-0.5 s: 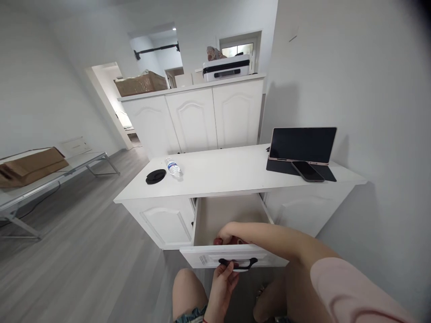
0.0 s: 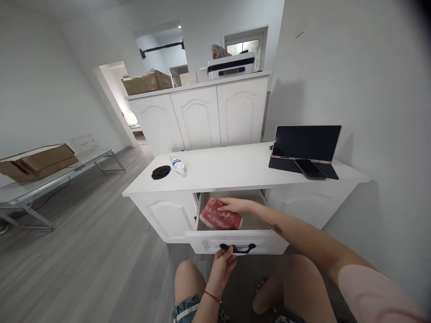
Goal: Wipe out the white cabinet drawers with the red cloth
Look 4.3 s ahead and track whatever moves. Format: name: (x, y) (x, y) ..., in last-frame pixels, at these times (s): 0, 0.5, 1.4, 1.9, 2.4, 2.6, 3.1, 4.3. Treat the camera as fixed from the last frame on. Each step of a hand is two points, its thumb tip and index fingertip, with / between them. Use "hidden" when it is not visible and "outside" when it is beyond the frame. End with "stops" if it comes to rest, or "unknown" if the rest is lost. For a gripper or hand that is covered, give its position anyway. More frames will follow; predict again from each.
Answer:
red cloth with white lettering: (220, 215) (271, 209) (204, 218) (242, 218) (265, 235) (255, 241) hidden (300, 241)
white drawer with black handle: (238, 243) (236, 230) (236, 228) stops
left hand: (234, 247)/(231, 253) (233, 231)/(230, 235) (230, 242)/(226, 235) (235, 246)/(228, 239) (235, 246)/(229, 238) (233, 246)/(228, 239) (197, 262)/(192, 264) (234, 230)/(229, 233)
right hand: (216, 215)/(210, 212) (273, 220)/(268, 211) (202, 234)/(193, 233) (243, 233)/(231, 230) (260, 239)/(262, 232) (248, 238)/(248, 233) unknown

